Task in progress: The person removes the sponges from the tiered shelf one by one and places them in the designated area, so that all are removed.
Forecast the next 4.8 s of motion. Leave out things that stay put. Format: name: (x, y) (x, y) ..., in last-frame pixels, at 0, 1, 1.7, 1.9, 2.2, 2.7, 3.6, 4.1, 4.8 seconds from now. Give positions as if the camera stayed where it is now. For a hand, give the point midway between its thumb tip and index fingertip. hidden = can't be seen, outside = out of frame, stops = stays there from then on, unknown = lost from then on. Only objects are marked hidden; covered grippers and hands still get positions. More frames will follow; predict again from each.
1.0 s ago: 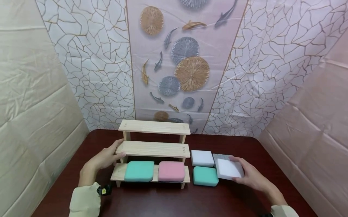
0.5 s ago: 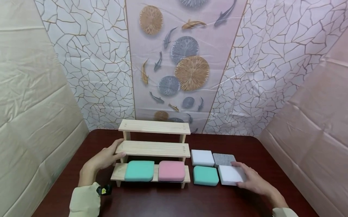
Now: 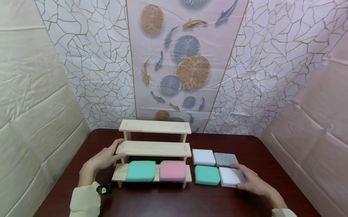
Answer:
pink sponge: (173, 171) (173, 171) (173, 171) (173, 171) (173, 170) (184, 175) (207, 186) (211, 193) (209, 195)
right hand: (234, 174) (206, 167) (187, 168) (184, 168) (183, 169) (194, 173) (216, 186) (220, 192) (217, 190)

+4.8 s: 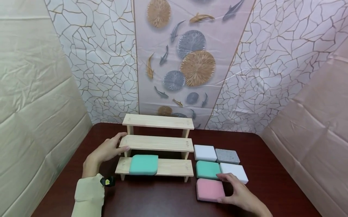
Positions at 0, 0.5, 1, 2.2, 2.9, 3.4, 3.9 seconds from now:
mint green sponge: (144, 165) (144, 165) (144, 165) (146, 164) (172, 167) (206, 171) (240, 180)
right hand: (218, 185) (202, 175) (185, 168) (152, 162) (178, 166) (212, 169) (245, 176)

